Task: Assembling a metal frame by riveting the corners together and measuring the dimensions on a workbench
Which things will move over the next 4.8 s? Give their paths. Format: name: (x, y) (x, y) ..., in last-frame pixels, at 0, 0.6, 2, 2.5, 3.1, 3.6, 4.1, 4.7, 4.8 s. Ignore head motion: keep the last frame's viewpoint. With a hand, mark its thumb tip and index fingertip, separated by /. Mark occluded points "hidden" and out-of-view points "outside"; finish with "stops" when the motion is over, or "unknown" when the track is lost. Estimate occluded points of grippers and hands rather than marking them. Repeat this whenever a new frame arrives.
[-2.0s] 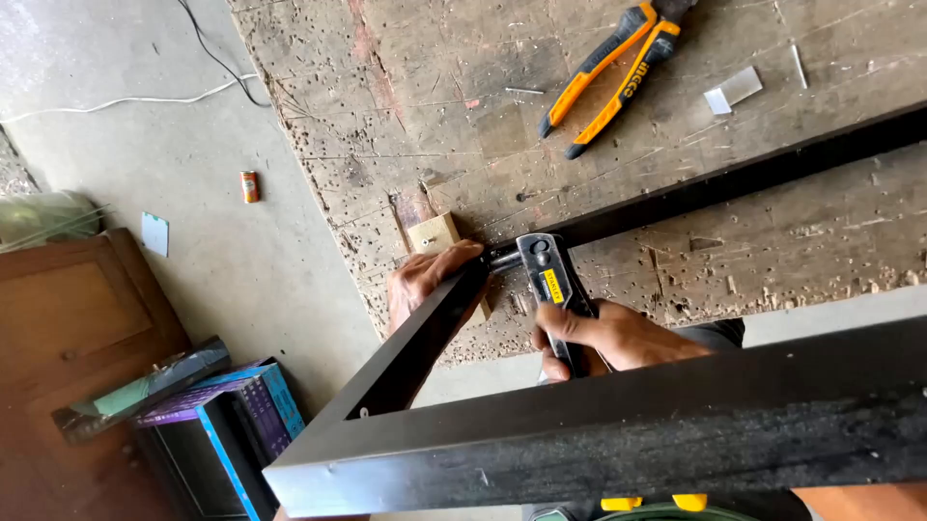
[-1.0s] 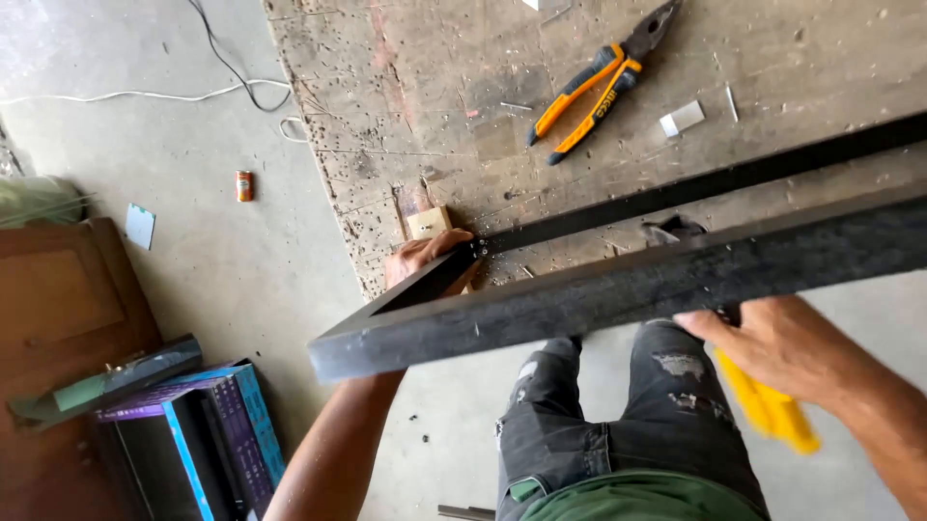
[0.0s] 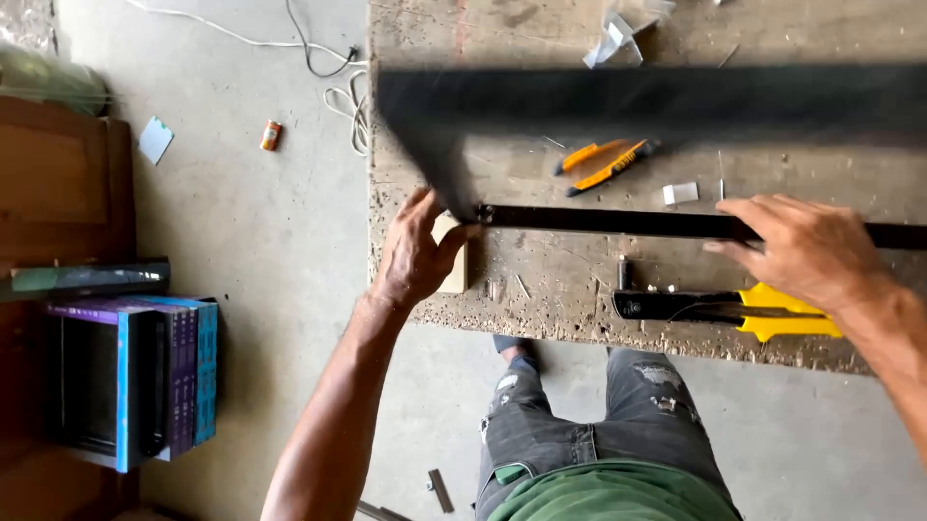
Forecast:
black rectangular metal frame: (652, 220) (691, 178) (709, 194) (711, 204) (621, 304) (747, 342) (671, 459) outside (675, 518)
left hand: (480, 226)/(466, 221) (448, 181)/(458, 139) (277, 96)/(427, 90) (276, 158)/(434, 126) (345, 237)/(430, 193) (561, 384)/(635, 390) (488, 482)/(608, 358) outside/(603, 486) outside/(596, 480)
right hand: (708, 252)/(725, 208) (870, 209)/(897, 207) outside outside (726, 405)/(779, 360) unknown

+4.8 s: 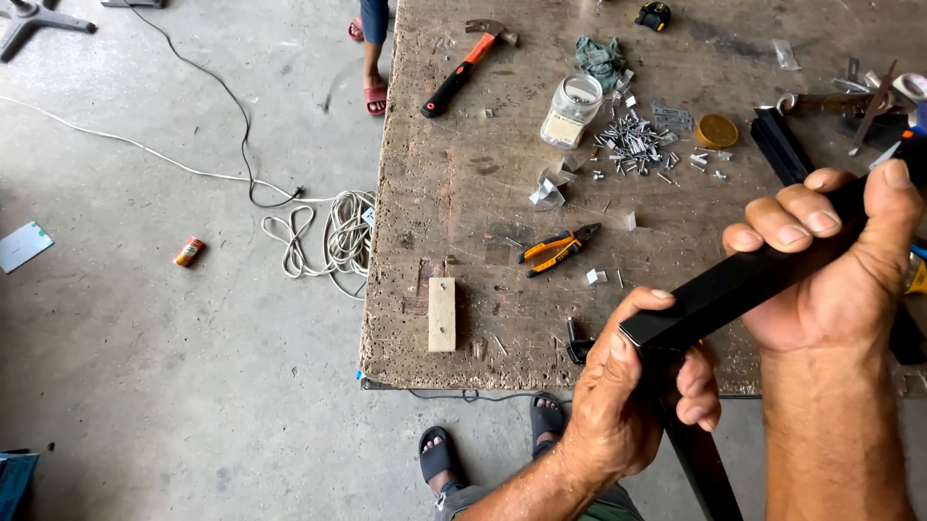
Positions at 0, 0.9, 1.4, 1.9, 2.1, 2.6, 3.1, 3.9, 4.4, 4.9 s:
black rectangular metal frame: (710, 297) (709, 312) (682, 297) (649, 299) (603, 291) (537, 249) (529, 262) (702, 274) (617, 248) (632, 244)
left hand: (625, 344)/(669, 309) (608, 336)/(653, 316) (584, 302)/(646, 275) (541, 247)/(570, 229) (591, 179)/(577, 136) (542, 147)/(526, 174) (472, 136)/(462, 158) (631, 144)/(614, 188) (792, 296)/(776, 319) (714, 267)/(712, 314)
right hand: (894, 175)/(835, 188) (878, 193)/(850, 221) (821, 188)/(798, 211) (669, 174)/(664, 200) (578, 189)/(592, 219) (549, 299)/(554, 252) (673, 311)/(638, 277) outside outside outside

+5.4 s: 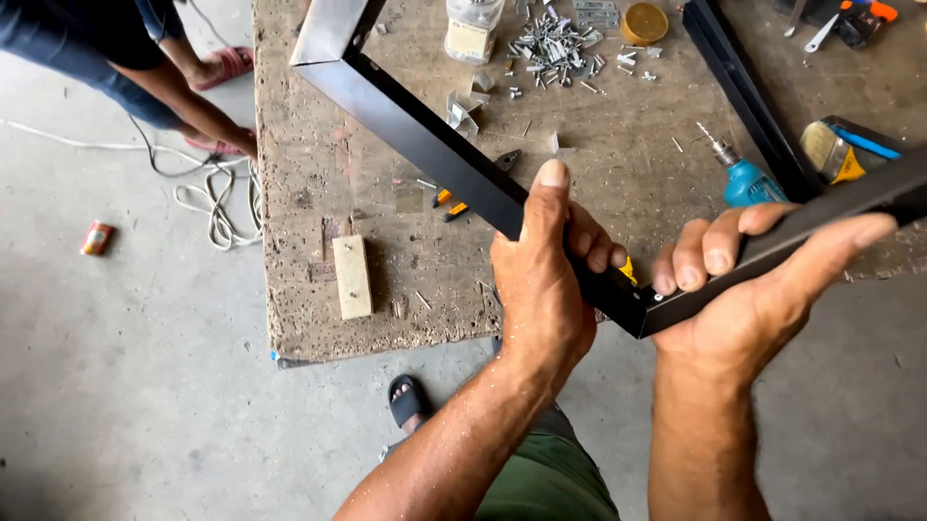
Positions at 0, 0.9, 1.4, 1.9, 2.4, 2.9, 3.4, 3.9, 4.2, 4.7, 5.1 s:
black rectangular metal frame: (463, 171) (467, 148) (667, 225) (604, 203) (574, 210) (563, 213) (563, 212) (576, 215) (576, 216) (563, 222) (574, 218)
left hand: (555, 175)/(563, 239) (504, 156)/(532, 199) (526, 313)/(523, 302) (467, 315)/(467, 305) (442, 306)/(442, 299) (429, 326)/(412, 310) (419, 315)/(416, 316) (403, 314)/(403, 308) (419, 302)/(416, 305) (420, 283)/(422, 297) (422, 287)/(432, 290)
right hand: (878, 246)/(750, 227) (718, 177)/(647, 196) (593, 249)/(563, 261) (507, 259)/(497, 276) (480, 278)/(491, 290) (466, 292)/(455, 271) (464, 290)/(452, 272) (464, 291)/(452, 272) (462, 293)/(450, 271) (568, 248)/(571, 211) (636, 183)/(641, 190)

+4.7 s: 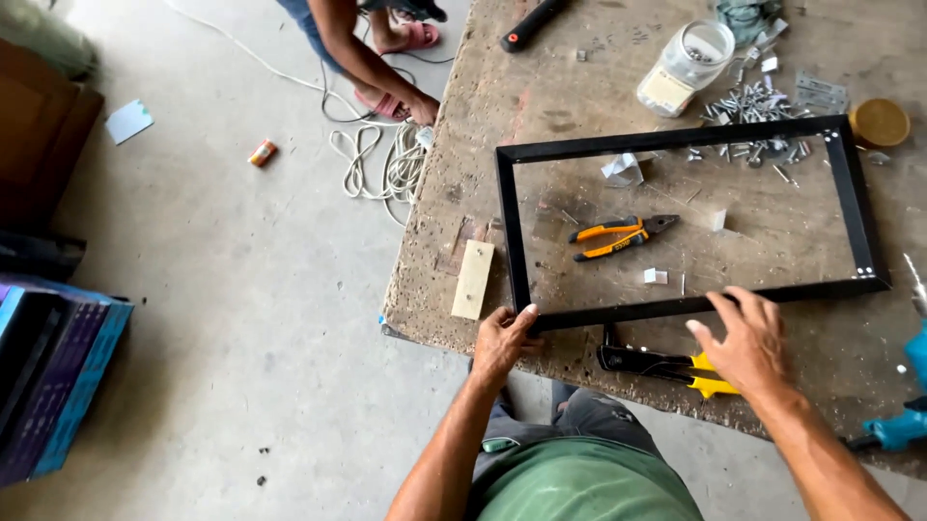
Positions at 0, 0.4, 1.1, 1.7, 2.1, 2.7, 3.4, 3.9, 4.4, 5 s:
black rectangular metal frame: (702, 304) (713, 302) (763, 288) (827, 295) outside (734, 296) (760, 286) outside (871, 369) (924, 374)
yellow-handled rivet gun: (678, 368) (678, 368) (678, 368) (678, 368) (678, 368) (676, 368) (653, 246) (571, 159) (563, 152) (563, 152)
left hand: (534, 306)/(529, 318) (534, 311)/(541, 315) (503, 338)/(513, 329) (521, 320)/(523, 317) (667, 350)/(671, 329) (633, 375)/(641, 342) (613, 260)/(606, 243) (539, 192)/(525, 170) (623, 245)/(618, 236) (667, 309)/(653, 315)
right hand: (692, 329)/(710, 292) (797, 289)/(798, 298) (859, 274)/(846, 263) outside/(907, 260) outside outside outside outside (785, 395)/(792, 394) (844, 401)/(834, 418)

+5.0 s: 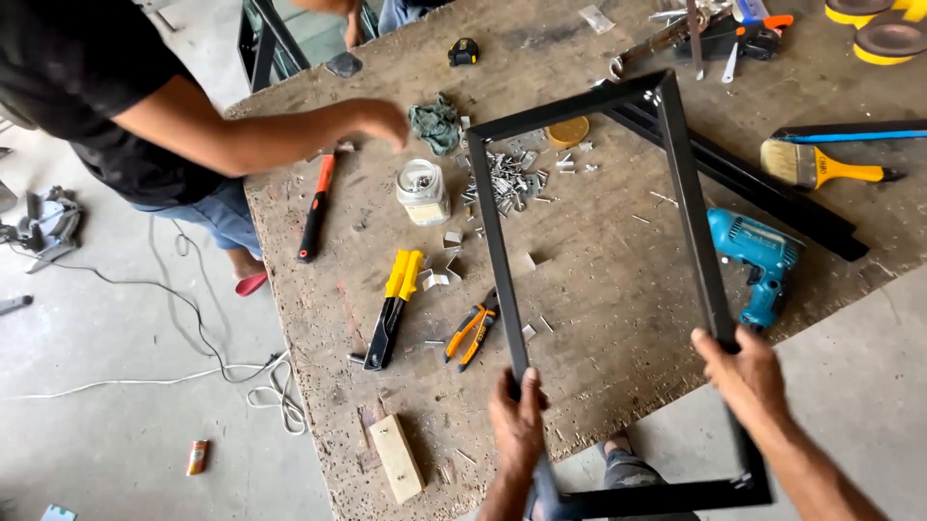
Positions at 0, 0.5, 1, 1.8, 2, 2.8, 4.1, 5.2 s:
black rectangular metal frame: (710, 282) (666, 231) (636, 278) (648, 286) (632, 251) (562, 268) (515, 308) (458, 267)
left hand: (534, 372)/(534, 379) (537, 372)/(533, 374) (496, 373)/(496, 387) (516, 390)/(520, 408) (536, 406)/(542, 416) (599, 447)/(618, 455) (580, 450)/(601, 451) (525, 467)/(523, 455)
right hand: (696, 334)/(710, 346) (670, 276)/(684, 292) (630, 318)/(638, 323) (648, 323)/(654, 333) (648, 289)/(648, 291) (590, 269)/(578, 247) (539, 307)/(541, 284) unknown

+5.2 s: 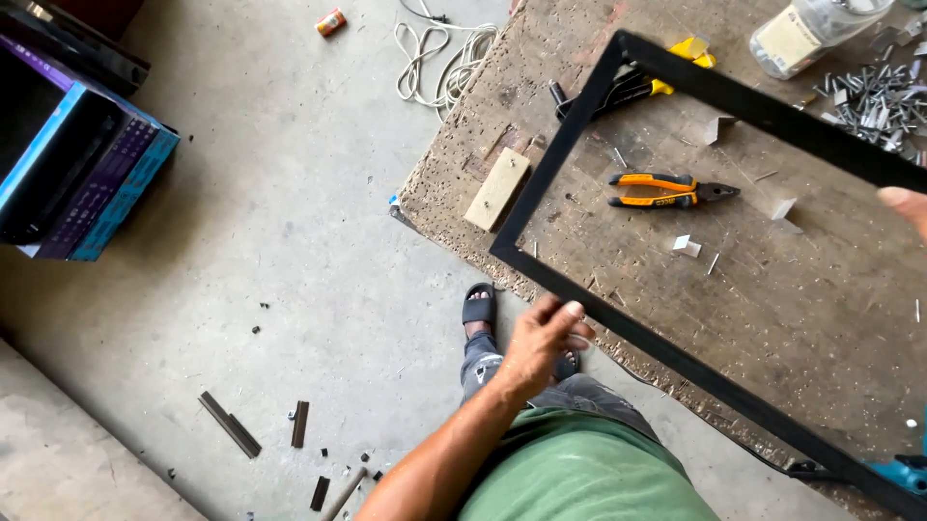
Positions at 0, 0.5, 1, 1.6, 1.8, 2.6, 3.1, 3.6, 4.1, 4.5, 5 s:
black rectangular metal frame: (782, 119) (795, 74) (836, 122) (616, 342) (608, 336) (574, 296) (654, 317) (658, 302) (707, 352) (740, 365) (760, 297)
left hand: (577, 310)/(579, 303) (502, 271)/(513, 254) (482, 268)/(480, 271) (487, 251)/(495, 233) (528, 275)/(539, 253) (557, 279)/(567, 264) (567, 268)/(577, 252) (569, 259)/(577, 243) (620, 340)/(607, 291) (623, 337)/(610, 284) (644, 127)/(664, 183)

